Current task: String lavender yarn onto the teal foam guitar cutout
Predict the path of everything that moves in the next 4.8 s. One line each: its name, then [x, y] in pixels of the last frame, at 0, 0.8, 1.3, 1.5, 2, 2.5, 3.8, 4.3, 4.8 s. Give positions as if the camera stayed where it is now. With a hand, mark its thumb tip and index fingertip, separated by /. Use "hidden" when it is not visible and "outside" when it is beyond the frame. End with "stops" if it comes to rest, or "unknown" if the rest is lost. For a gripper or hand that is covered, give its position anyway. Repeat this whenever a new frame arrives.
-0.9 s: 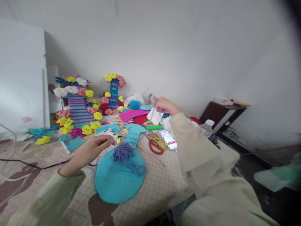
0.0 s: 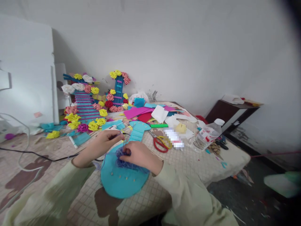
lavender yarn bundle: [124, 156] [130, 153] [122, 155] [126, 156] [128, 154] [132, 151] [120, 165] [127, 152] [126, 144]
right hand: [121, 158]/[125, 157] [198, 150]/[195, 161] [218, 160]/[208, 163] [188, 139]/[177, 130] [159, 141]/[152, 126] [158, 145]/[146, 119] [158, 159]/[142, 118] [146, 147]/[143, 123] [122, 157]/[124, 132]

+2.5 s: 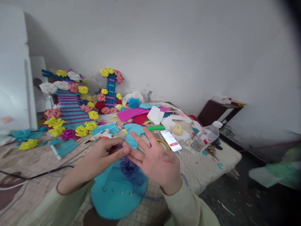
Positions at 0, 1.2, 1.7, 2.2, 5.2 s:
lavender yarn bundle: [129, 166] [114, 189] [123, 169] [122, 158] [147, 130]
left hand: [129, 148]/[127, 155] [127, 154]/[124, 160] [122, 155]/[122, 152] [117, 143]/[115, 150] unknown
right hand: [161, 159]/[145, 126] [168, 188]/[141, 127] [149, 166]/[143, 133] [117, 174]/[118, 140] [145, 136]/[153, 118]

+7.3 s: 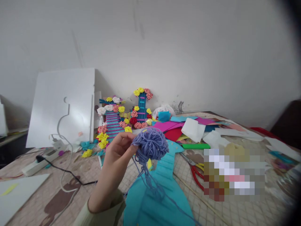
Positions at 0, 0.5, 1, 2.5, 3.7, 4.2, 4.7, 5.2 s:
lavender yarn bundle: [151, 144] [151, 145] [146, 145] [148, 152] [170, 165] [164, 164] [161, 162] [163, 164]
left hand: [139, 143]/[136, 139] [139, 143]/[135, 139] [131, 144]/[129, 139] [133, 146]/[131, 141] [155, 164]/[159, 160] [149, 162]/[155, 166] [154, 170]/[156, 164] [144, 166]/[146, 168]

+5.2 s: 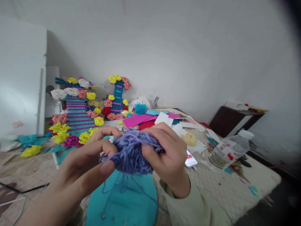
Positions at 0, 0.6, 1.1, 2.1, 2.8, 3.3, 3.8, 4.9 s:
lavender yarn bundle: [134, 153] [139, 145] [130, 158] [128, 166] [136, 156] [139, 165] [137, 168] [131, 175]
left hand: [112, 156]/[114, 159] [120, 164]/[127, 169] [108, 152]/[116, 154] [117, 158]/[123, 162] [118, 162]/[124, 174] [125, 148]/[131, 148] [120, 151]/[125, 136] [129, 150]/[130, 153]
right hand: [143, 140]/[140, 135] [155, 137]/[149, 130] [149, 151]/[138, 130] [138, 147]/[129, 150] [151, 129]/[151, 124] [145, 135]/[135, 133] [145, 132]/[135, 122] [144, 131]/[140, 127]

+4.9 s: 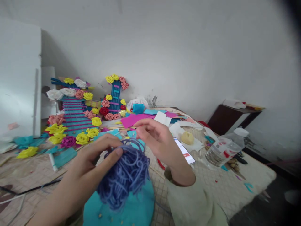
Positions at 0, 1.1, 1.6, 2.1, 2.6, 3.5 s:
lavender yarn bundle: [124, 175] [130, 137] [122, 146] [127, 136] [120, 142] [117, 145]
left hand: [123, 149]/[125, 152] [106, 139]/[108, 131] [109, 142]/[109, 140] [118, 138]/[110, 127] [113, 135]/[114, 134] [115, 137]/[115, 131]

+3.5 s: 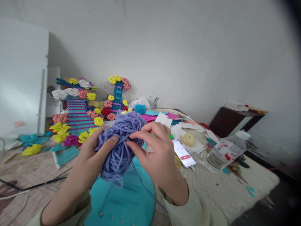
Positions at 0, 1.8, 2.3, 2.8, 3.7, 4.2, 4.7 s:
lavender yarn bundle: [120, 144] hidden [110, 133] [118, 139] [132, 146] [139, 156] [135, 151]
right hand: [129, 140]/[131, 138] [159, 188]/[141, 111] [164, 179]/[138, 109] [181, 182]/[144, 114] [147, 137]/[144, 135] [152, 138]/[145, 140] [160, 137]/[156, 136]

